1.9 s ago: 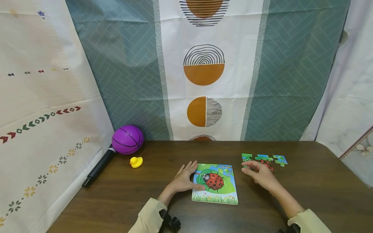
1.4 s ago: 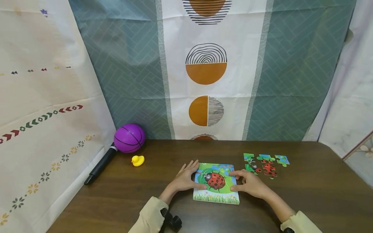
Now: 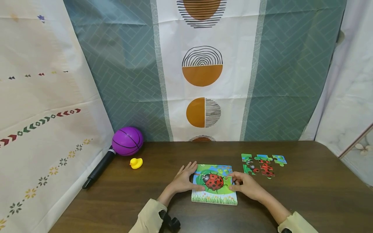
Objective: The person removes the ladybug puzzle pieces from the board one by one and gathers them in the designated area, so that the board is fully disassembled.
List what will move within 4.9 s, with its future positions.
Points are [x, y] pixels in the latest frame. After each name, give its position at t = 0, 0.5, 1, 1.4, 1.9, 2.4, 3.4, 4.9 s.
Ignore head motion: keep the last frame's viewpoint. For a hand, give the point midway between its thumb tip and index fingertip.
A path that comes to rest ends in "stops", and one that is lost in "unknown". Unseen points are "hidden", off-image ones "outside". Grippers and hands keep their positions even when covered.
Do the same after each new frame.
red and light green puzzle piece: [226, 182] [226, 182] [226, 181] [226, 180] [233, 172] [277, 166] [284, 171] [284, 172]
right hand: [226, 183] [225, 184] [228, 186] [230, 185] [238, 178] [278, 168] [288, 170] [204, 184]

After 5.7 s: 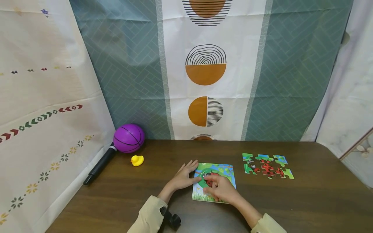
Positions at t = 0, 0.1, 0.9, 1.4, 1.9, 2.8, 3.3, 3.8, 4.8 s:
ladybug puzzle board: [214, 183] [214, 183] [209, 174] stops
white and dark green corner puzzle piece: [200, 193] [200, 193] [196, 184] [196, 183] [196, 182] [228, 168] [253, 181] stops
right hand: [200, 185] [201, 186] [196, 180] [196, 178] [196, 176] [229, 164] [254, 175] [253, 179] [253, 179]

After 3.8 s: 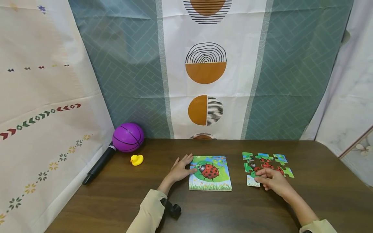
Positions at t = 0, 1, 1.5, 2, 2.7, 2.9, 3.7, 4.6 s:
right hand: [254, 178] [253, 178] [232, 176] [211, 180] stops

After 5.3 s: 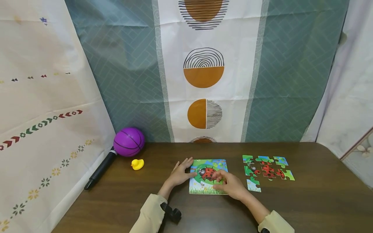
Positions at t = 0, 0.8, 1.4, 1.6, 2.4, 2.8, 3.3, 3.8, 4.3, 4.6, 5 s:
grass-patterned edge puzzle piece: [209, 186] [209, 184] [212, 184] [212, 183] [220, 175] [249, 175] [272, 180] [273, 187] [272, 188] [272, 187] [277, 187]
right hand: [210, 183] [212, 182] [213, 181] [214, 182] [222, 172] [251, 170] [273, 175] [275, 181] [275, 181] [268, 175] [232, 176]

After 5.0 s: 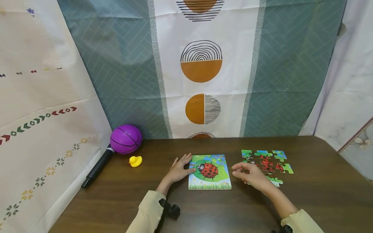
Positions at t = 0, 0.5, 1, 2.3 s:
white and light green corner puzzle piece: [224, 183] [224, 183] [224, 183] [258, 170]
right hand: [231, 172] [219, 178] [220, 182] [259, 167]

